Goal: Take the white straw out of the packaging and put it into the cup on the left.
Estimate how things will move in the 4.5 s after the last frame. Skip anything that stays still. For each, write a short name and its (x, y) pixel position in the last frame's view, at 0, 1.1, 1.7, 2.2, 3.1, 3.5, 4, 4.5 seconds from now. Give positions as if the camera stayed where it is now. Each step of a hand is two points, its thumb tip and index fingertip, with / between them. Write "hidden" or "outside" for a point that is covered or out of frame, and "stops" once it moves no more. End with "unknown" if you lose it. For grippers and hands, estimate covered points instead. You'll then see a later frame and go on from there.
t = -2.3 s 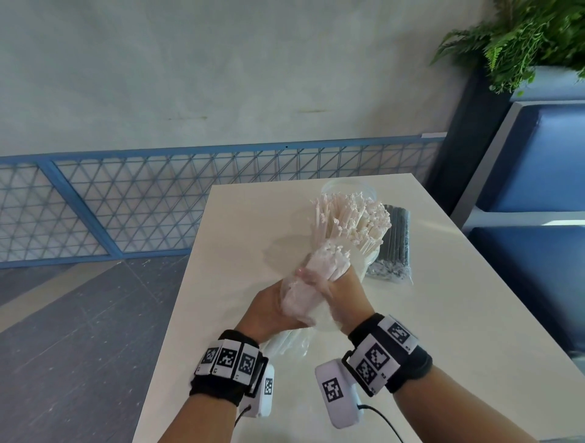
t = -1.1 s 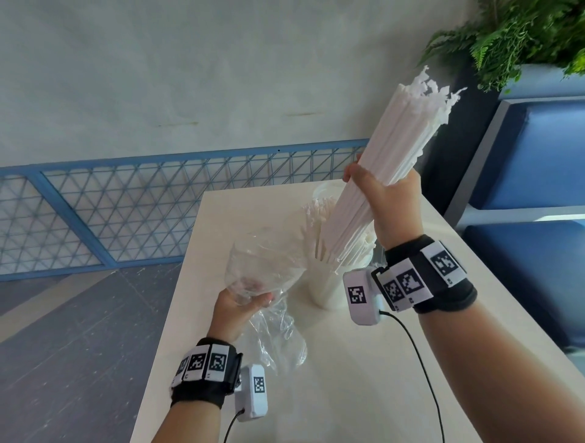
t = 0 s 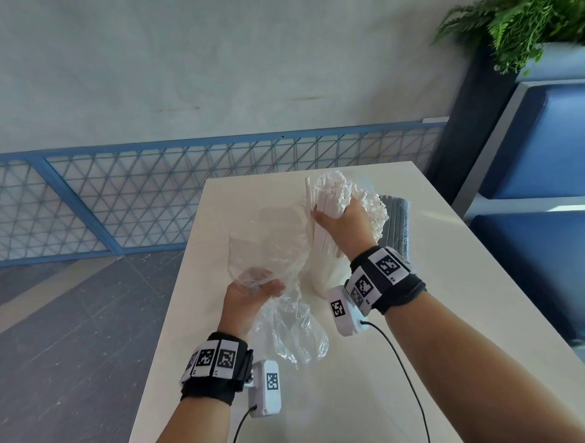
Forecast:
bunch of white wrapped straws: (329, 217) (336, 226) (336, 226) (336, 226) (336, 226) (334, 222) (335, 202) (342, 239)
clear plastic bag: (274, 294) (310, 312) (327, 334) (343, 350) (342, 342) stops
left hand: (283, 285)/(276, 277) (275, 285)/(223, 268) (262, 309)/(262, 329) (354, 360)/(329, 317) (323, 266)/(283, 202) (346, 258)/(335, 218) (355, 216)/(328, 173) (366, 241)/(342, 186)
right hand: (314, 207)/(337, 193) (356, 316)/(355, 299) (360, 321)/(374, 274) (360, 363)/(362, 314) (373, 280)/(406, 217) (332, 249)/(362, 183) (334, 202)/(354, 163) (339, 210)/(334, 189)

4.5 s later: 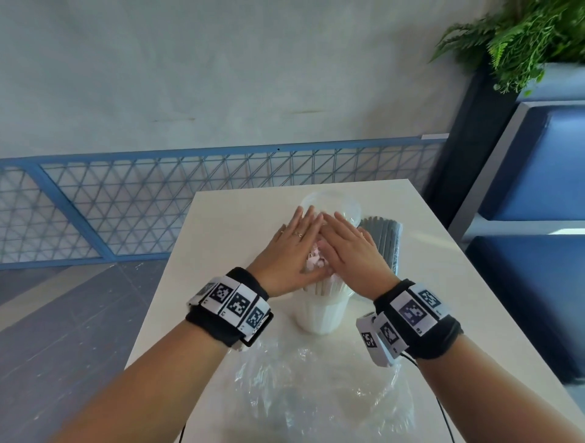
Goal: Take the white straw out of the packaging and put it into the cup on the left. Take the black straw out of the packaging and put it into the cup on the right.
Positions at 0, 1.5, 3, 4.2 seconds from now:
bunch of white wrapped straws: (320, 269) hidden (274, 260) (274, 260)
clear plastic cup: (321, 308) hidden (278, 304) (278, 304)
clear plastic cup with blue label: (331, 205) (331, 205) hidden (343, 277)

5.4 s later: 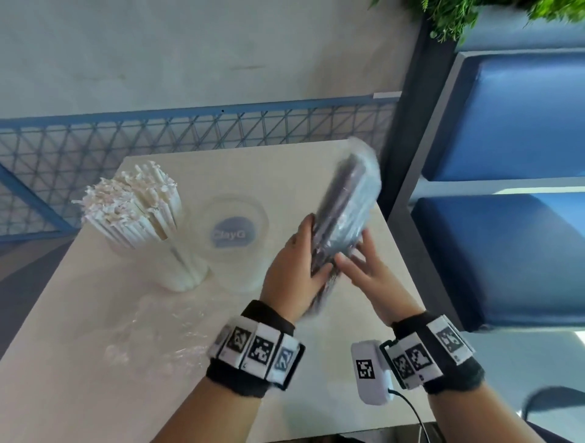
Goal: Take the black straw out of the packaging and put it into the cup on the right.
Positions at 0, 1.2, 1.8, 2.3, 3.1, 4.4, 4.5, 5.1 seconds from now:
plastic pack of black straws: (340, 219) (221, 319) (221, 317) (210, 314) (219, 300) (184, 284) (181, 286) (159, 287)
bunch of black wrapped straws: hidden hidden hidden hidden hidden (229, 249) (221, 247) (207, 225)
left hand: (335, 258)/(312, 210) (216, 327)/(214, 270) (215, 339)/(211, 284) (208, 345)/(202, 283) (206, 334)/(204, 277) (183, 322)/(175, 271) (180, 326)/(175, 267) (154, 333)/(154, 272)
right hand: (333, 257)/(347, 223) (267, 269)/(268, 244) (312, 225)/(312, 225) (241, 272)/(241, 268) (225, 315)/(232, 257) (193, 274)/(219, 268) (177, 270)/(204, 247) (202, 203)/(202, 195)

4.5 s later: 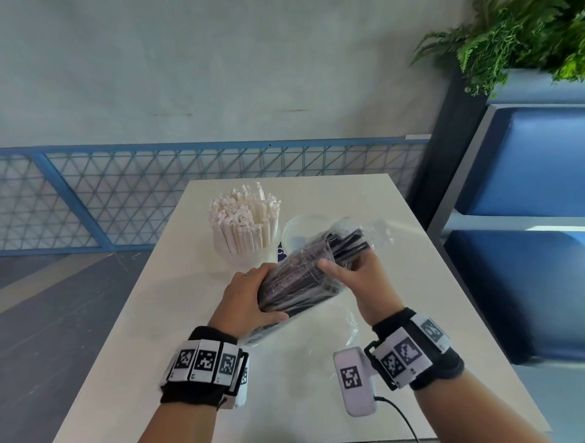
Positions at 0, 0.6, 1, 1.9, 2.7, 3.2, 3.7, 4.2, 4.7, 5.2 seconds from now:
plastic pack of black straws: (300, 281) (273, 284) (270, 290) (284, 289) (280, 294) (275, 301) (265, 297) (270, 292) (271, 289) (268, 293)
bunch of black wrapped straws: (344, 248) (336, 232) (329, 230) (321, 230) (344, 188) (364, 163) (379, 165) (377, 141) (319, 230) (334, 233)
left hand: (294, 317)/(282, 269) (275, 321)/(263, 273) (282, 318)/(270, 258) (283, 260)/(276, 257) (267, 243)/(264, 239) (258, 244)/(250, 242) (243, 244)/(234, 245) (244, 236)/(238, 234) (247, 237)/(242, 239) (238, 240)/(236, 236)
right hand: (316, 263)/(321, 250) (325, 214)/(323, 208) (295, 231)/(297, 226) (293, 234)/(295, 229) (309, 194)/(313, 195) (339, 147)/(344, 151) (359, 152)/(367, 151) (343, 145)/(353, 144) (303, 214)/(318, 201) (280, 249)/(313, 209)

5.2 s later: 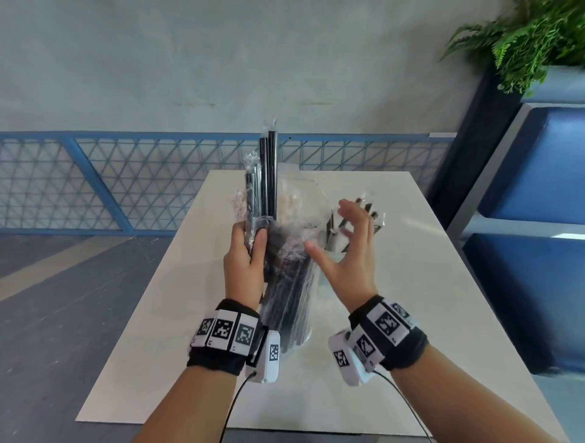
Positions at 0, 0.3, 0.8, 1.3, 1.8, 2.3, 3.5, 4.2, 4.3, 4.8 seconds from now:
plastic pack of black straws: (289, 283) (283, 286) (275, 295) (276, 300) (271, 302) (282, 298) (288, 296) (289, 294) (288, 295) (284, 294)
bunch of black wrapped straws: hidden hidden hidden hidden hidden hidden (343, 251) (358, 229) (366, 223) (413, 170)
left hand: (263, 230)/(260, 227) (278, 266)/(261, 237) (291, 318)/(268, 266) (289, 341)/(272, 293) (284, 310)/(257, 252) (289, 304)/(274, 264) (299, 293)/(291, 264) (298, 289)/(287, 263) (298, 290)/(285, 266) (290, 283)/(280, 262)
right hand: (305, 241)/(338, 203) (275, 292)/(314, 225) (262, 318)/(285, 264) (263, 337)/(282, 291) (274, 317)/(306, 255) (281, 297)/(298, 263) (339, 227)/(341, 232) (339, 222)/(338, 221) (348, 213)/(349, 209) (388, 164)/(395, 162)

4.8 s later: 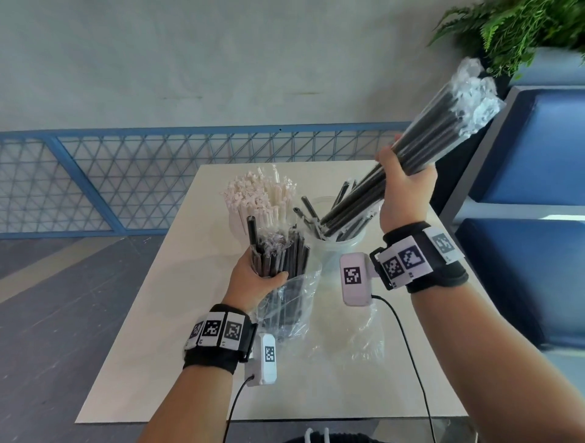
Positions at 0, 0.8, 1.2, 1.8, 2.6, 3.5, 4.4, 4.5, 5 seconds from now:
bunch of black wrapped straws: (407, 153) (340, 216) (345, 217) (345, 217) hidden hidden hidden hidden hidden
bunch of black wrapped straws: hidden hidden hidden hidden (331, 239) (370, 201) (328, 198) (330, 200) (337, 208)
left hand: (287, 274)/(276, 253) (286, 276)/(273, 256) (284, 278)/(269, 254) (291, 292)/(277, 261) (288, 285)/(280, 263) (293, 280)/(281, 258) (290, 280)/(277, 258) stops
right hand: (382, 149)/(388, 147) (331, 209)/(323, 200) (292, 253)/(305, 225) (277, 276)/(285, 255) (328, 206)/(329, 200) (347, 193)/(349, 189) (304, 210)/(324, 197) (306, 190)/(339, 167) (318, 205)/(313, 202)

